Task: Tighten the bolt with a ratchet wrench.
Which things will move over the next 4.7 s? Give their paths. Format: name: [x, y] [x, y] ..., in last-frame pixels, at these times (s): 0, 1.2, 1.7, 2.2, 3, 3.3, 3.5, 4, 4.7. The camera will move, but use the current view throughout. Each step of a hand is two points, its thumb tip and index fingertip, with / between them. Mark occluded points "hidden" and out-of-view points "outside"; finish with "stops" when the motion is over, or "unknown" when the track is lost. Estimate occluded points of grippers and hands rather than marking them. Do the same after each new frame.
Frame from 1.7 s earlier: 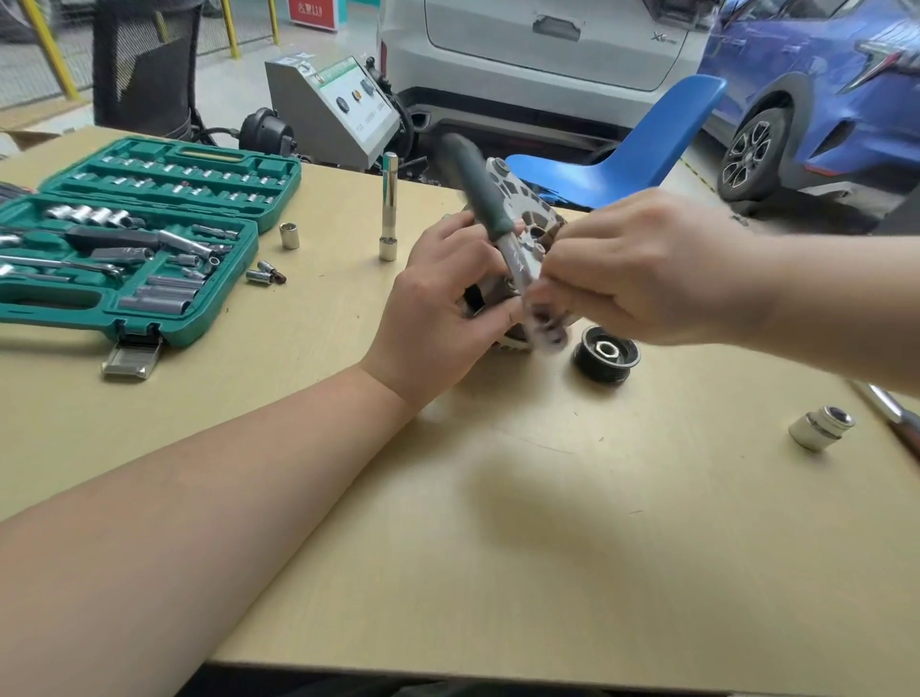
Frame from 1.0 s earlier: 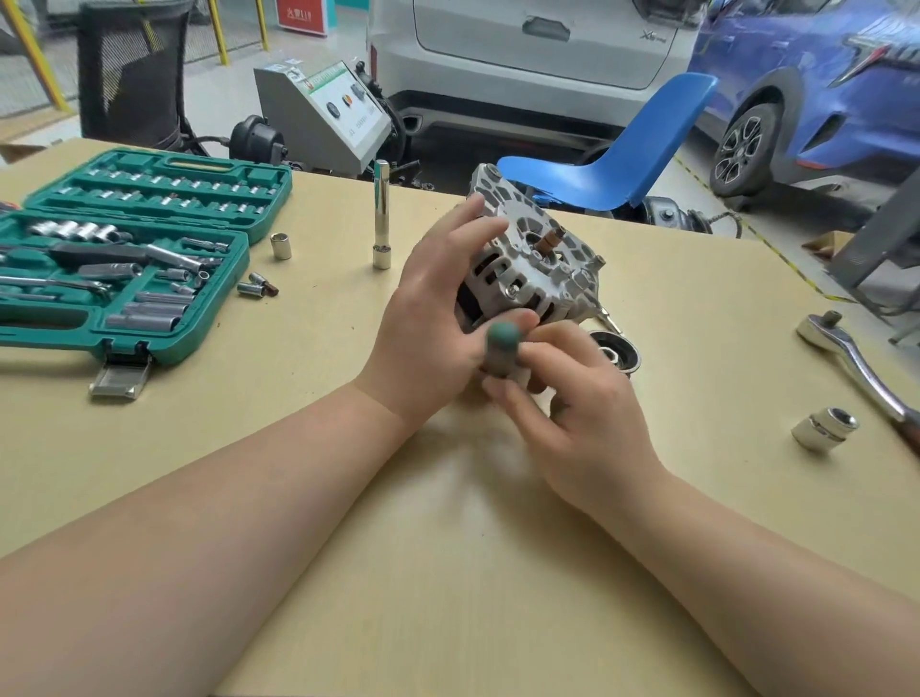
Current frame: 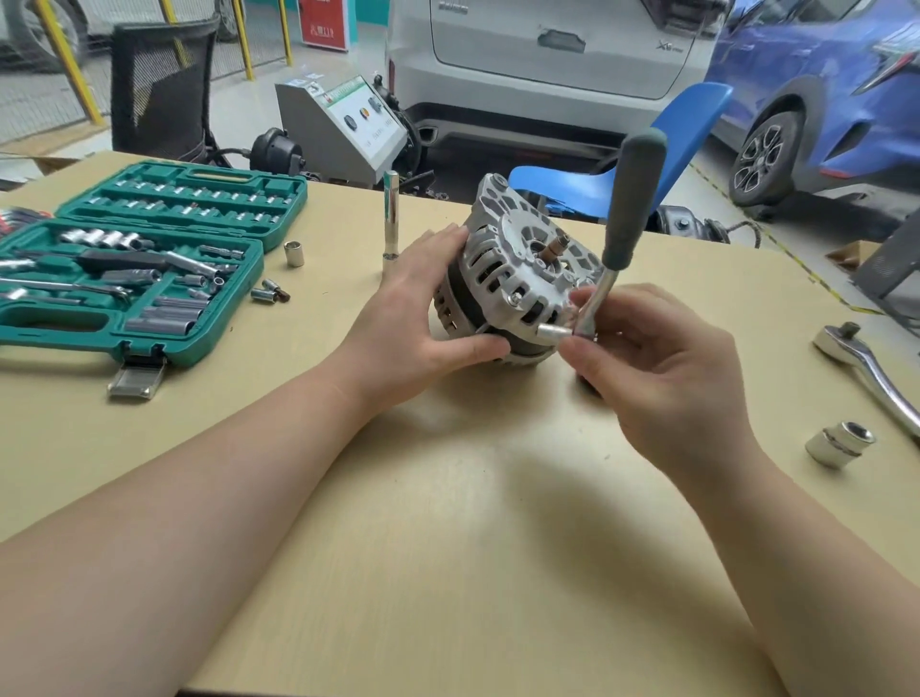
small ratchet wrench with green and grey handle: [615, 259] [527, 343] [497, 299] [493, 291] [493, 306] [488, 303] [457, 250] [492, 186] [505, 312]
left hand: [503, 343]/[460, 228] [545, 327]/[484, 207] [550, 327]/[493, 227] [548, 329]/[495, 224] [545, 324]/[497, 225] [538, 309]/[499, 226] [543, 299]/[509, 248] [535, 299]/[501, 226] [524, 299]/[496, 222]
right hand: [566, 344]/[574, 300] [561, 291]/[529, 275] [533, 289]/[531, 272] [514, 281]/[531, 275] [516, 292]/[523, 282] [547, 291]/[542, 281] [498, 274]/[500, 271] [503, 229]/[531, 255] [527, 289]/[540, 281]

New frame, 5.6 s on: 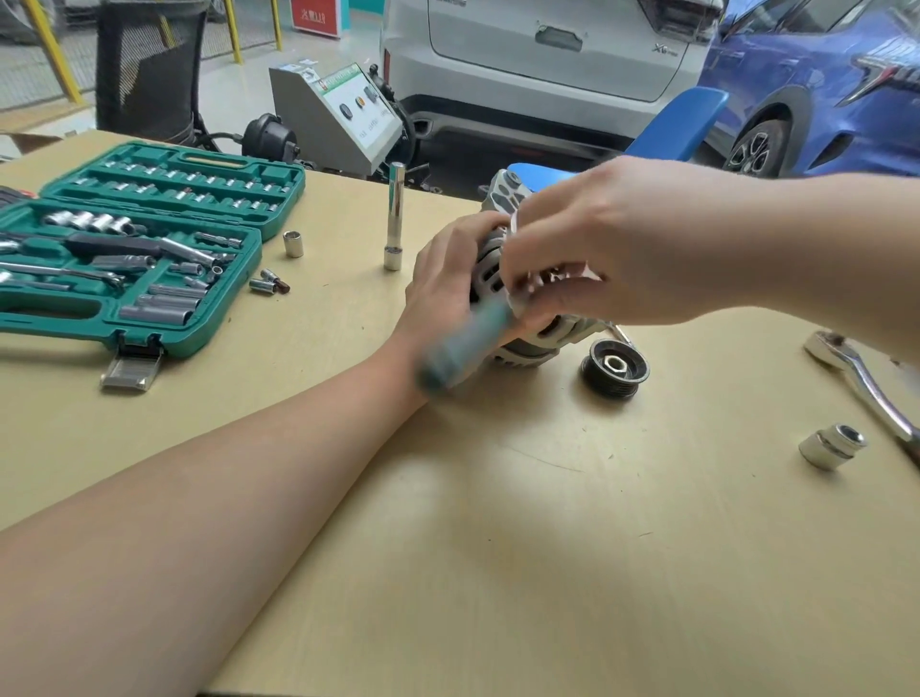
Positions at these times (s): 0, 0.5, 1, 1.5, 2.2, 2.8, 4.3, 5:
small ratchet wrench with green and grey handle: [494, 316] [489, 287] [485, 175] [760, 215] [708, 368] [710, 337] [550, 196] [530, 298]
silver alternator: [532, 273] [529, 271] [534, 276] [532, 276] [503, 286] [511, 285] [497, 296] [490, 296]
left hand: [542, 297]/[510, 221] [545, 305]/[509, 249] [548, 295]/[505, 216] [528, 345]/[500, 228] [423, 251]/[442, 234] [426, 258]/[448, 230] [455, 272]/[449, 243] [443, 289]/[449, 242]
right hand: [525, 306]/[530, 304] [528, 288]/[537, 272] [514, 240]/[545, 261] [673, 242]/[671, 230] [645, 315]/[660, 271] [636, 304]/[635, 294] [481, 224]/[499, 218] [530, 249]/[486, 244]

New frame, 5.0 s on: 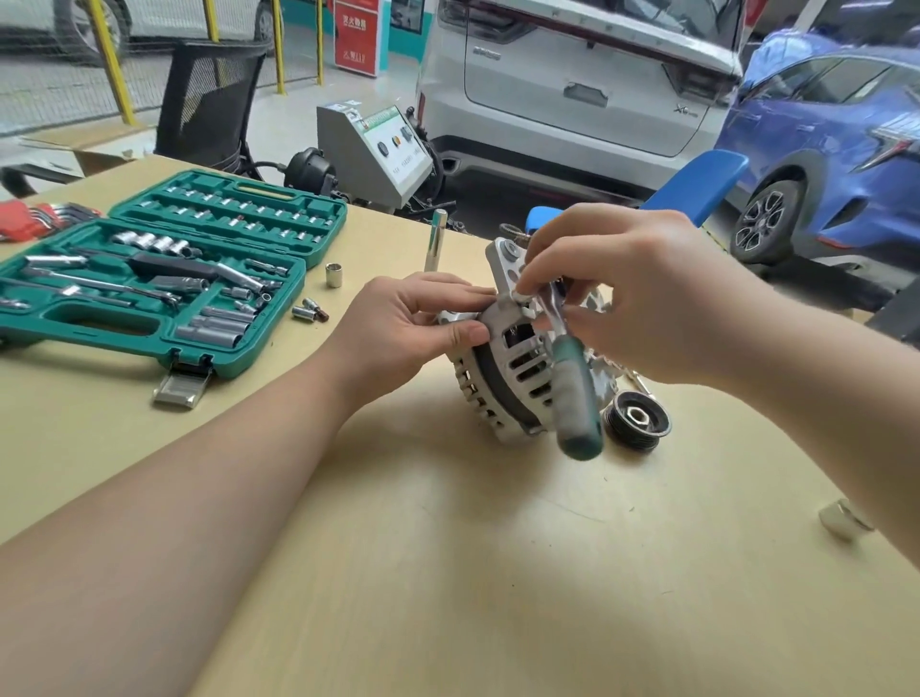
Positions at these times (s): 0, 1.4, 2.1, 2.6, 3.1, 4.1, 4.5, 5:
small ratchet wrench with green and grey handle: [568, 352] [505, 311] [522, 269] [508, 325] [474, 191] [463, 235] [458, 222] [490, 308]
left hand: [482, 334]/[492, 292] [479, 355]/[482, 315] [484, 363]/[482, 316] [478, 362]/[485, 315] [486, 363]/[471, 309] [504, 390]/[505, 303] [503, 389]/[505, 300] [507, 377]/[505, 309]
right hand: [571, 306]/[530, 299] [526, 284]/[531, 282] [525, 306]/[539, 290] [523, 300]/[530, 292] [492, 261]/[528, 264] [490, 278]/[530, 267] [489, 281]/[531, 271] [510, 288]/[531, 275]

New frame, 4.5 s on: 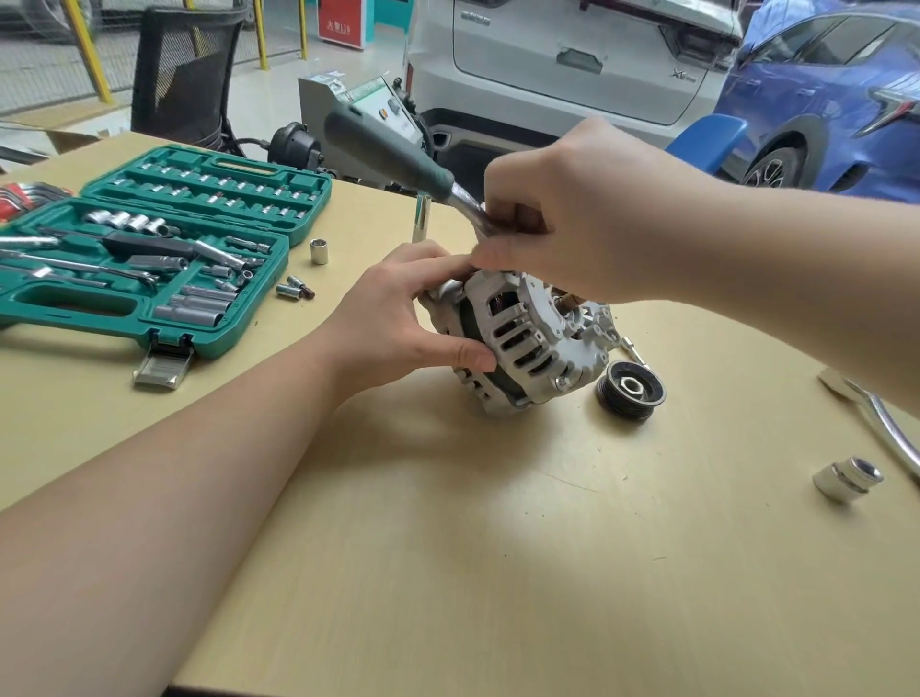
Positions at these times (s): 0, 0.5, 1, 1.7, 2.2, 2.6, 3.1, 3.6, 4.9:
small ratchet wrench with green and grey handle: [438, 184] [476, 276] [451, 185] [434, 185] [404, 195] [435, 151] [421, 178] [689, 186] [723, 284]
left hand: [492, 360]/[492, 270] [495, 348]/[491, 277] [492, 340]/[490, 260] [497, 357]/[497, 261] [539, 377]/[502, 296] [557, 370]/[521, 281] [548, 372]/[510, 290] [496, 258]/[519, 258] [459, 241]/[464, 269]
right hand: [473, 246]/[517, 235] [495, 253]/[517, 240] [464, 220]/[509, 213] [454, 212]/[515, 202] [424, 222]/[488, 213] [447, 185]/[507, 225] [442, 213]/[496, 203] [667, 219]/[656, 263] [678, 322]/[662, 330]

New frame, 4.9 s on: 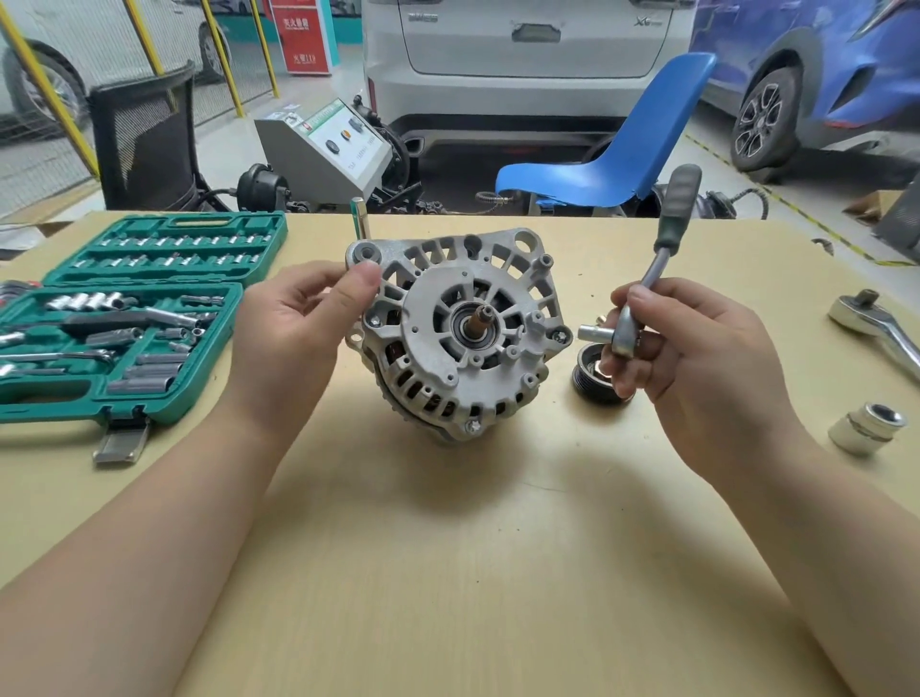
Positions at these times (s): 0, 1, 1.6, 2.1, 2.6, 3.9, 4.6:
small ratchet wrench with green and grey handle: [666, 247] [665, 263] [654, 255] [638, 255] [602, 255] [631, 399] [604, 247]
silver alternator: [456, 332] [475, 316] [474, 316] [476, 315] stops
left hand: [367, 263]/[385, 288] [371, 293]/[403, 302] [375, 294]/[400, 313] [379, 291]/[405, 312] [397, 290]/[417, 281] [486, 356]/[442, 275] [483, 359]/[440, 281]
right hand: [627, 297]/[613, 308] [628, 304]/[618, 316] [621, 293]/[610, 311] [605, 277]/[600, 309] [579, 265]/[592, 315] [621, 337]/[580, 327] [577, 294]/[600, 322]

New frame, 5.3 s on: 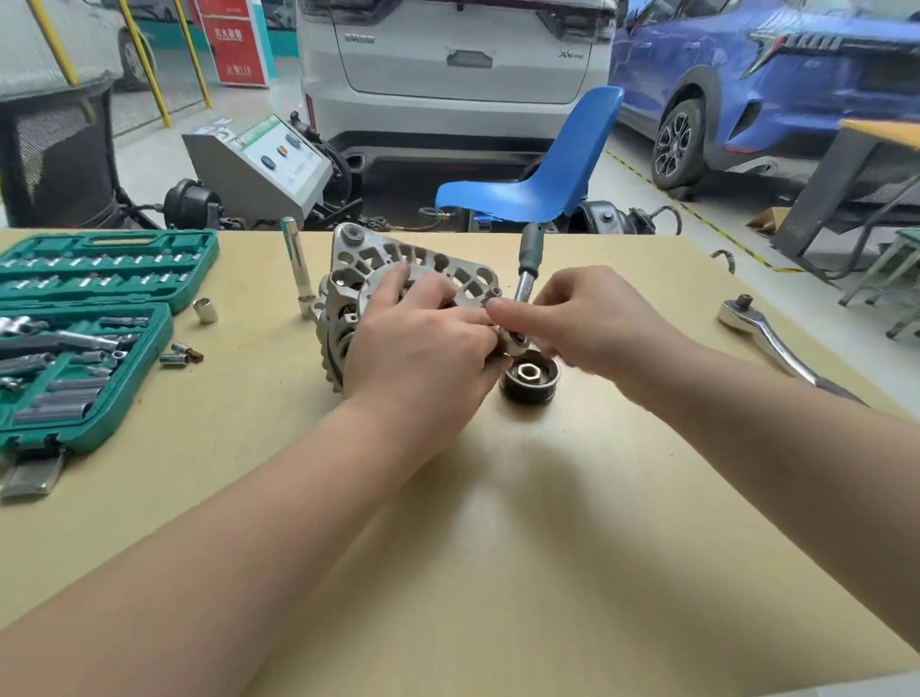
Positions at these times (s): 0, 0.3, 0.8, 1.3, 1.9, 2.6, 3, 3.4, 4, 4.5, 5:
small ratchet wrench with green and grey handle: [528, 273] [531, 307] [523, 389] [543, 320] [531, 380] [523, 366] [528, 460] [515, 369] [511, 373] [542, 431] [504, 368]
left hand: [504, 346]/[480, 348] [480, 368]/[467, 364] [458, 370]/[455, 347] [471, 366]/[463, 361] [474, 362]/[457, 364] [478, 368]/[455, 334] [477, 364]/[464, 346] [471, 368]/[461, 350] stops
right hand: [485, 303]/[532, 322] [475, 366]/[482, 347] [454, 380]/[481, 368] [483, 373]/[482, 360] [474, 382]/[482, 354] [476, 375]/[484, 354] [469, 368]/[502, 374] [497, 381]/[489, 363] [485, 389]/[499, 373] [473, 386]/[501, 372] [506, 375]/[490, 365]

